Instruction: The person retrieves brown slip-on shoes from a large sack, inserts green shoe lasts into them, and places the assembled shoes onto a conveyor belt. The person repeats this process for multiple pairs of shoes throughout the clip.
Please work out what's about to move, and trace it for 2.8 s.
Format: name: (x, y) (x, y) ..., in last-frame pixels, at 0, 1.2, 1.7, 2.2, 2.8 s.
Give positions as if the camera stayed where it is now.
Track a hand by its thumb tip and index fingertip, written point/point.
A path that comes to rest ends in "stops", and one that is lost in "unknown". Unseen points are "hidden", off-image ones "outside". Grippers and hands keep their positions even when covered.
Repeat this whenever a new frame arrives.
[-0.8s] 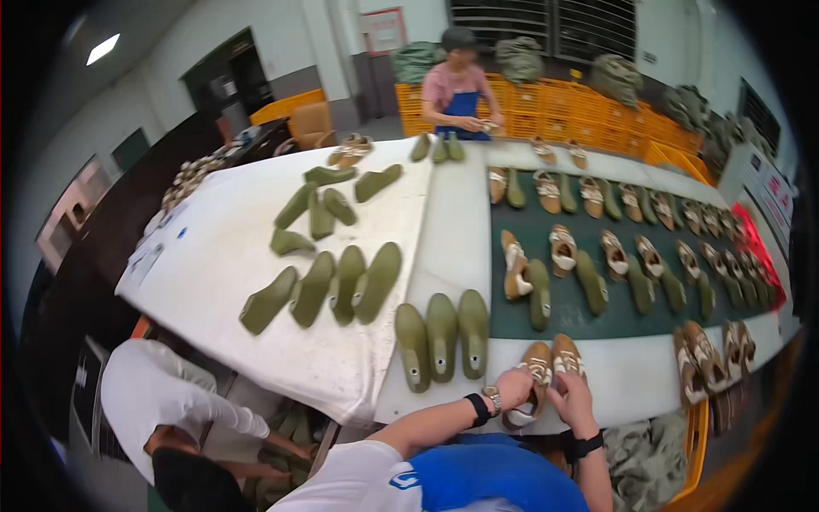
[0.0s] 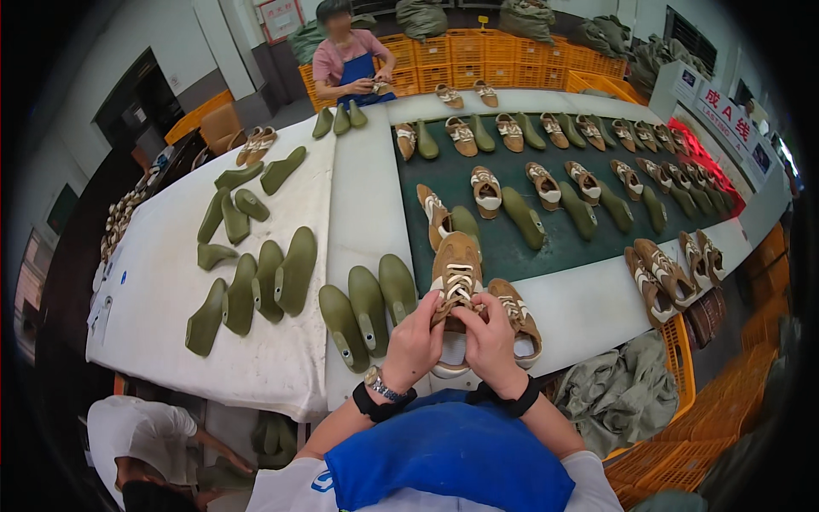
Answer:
brown sneaker with white stripes and laces: (456, 297) (452, 319) (435, 306) stops
brown sneaker with white stripes and laces: (514, 320) (514, 320) (514, 320) (499, 303) (492, 300)
left hand: (438, 321)/(435, 291) (434, 332)/(440, 323) (350, 328)/(347, 315) (474, 325)/(475, 301) (461, 305)/(467, 286)
right hand: (468, 325)/(455, 311) (530, 336)/(536, 322) (489, 334)/(488, 321) (507, 324)/(511, 304) (486, 338)/(476, 335)

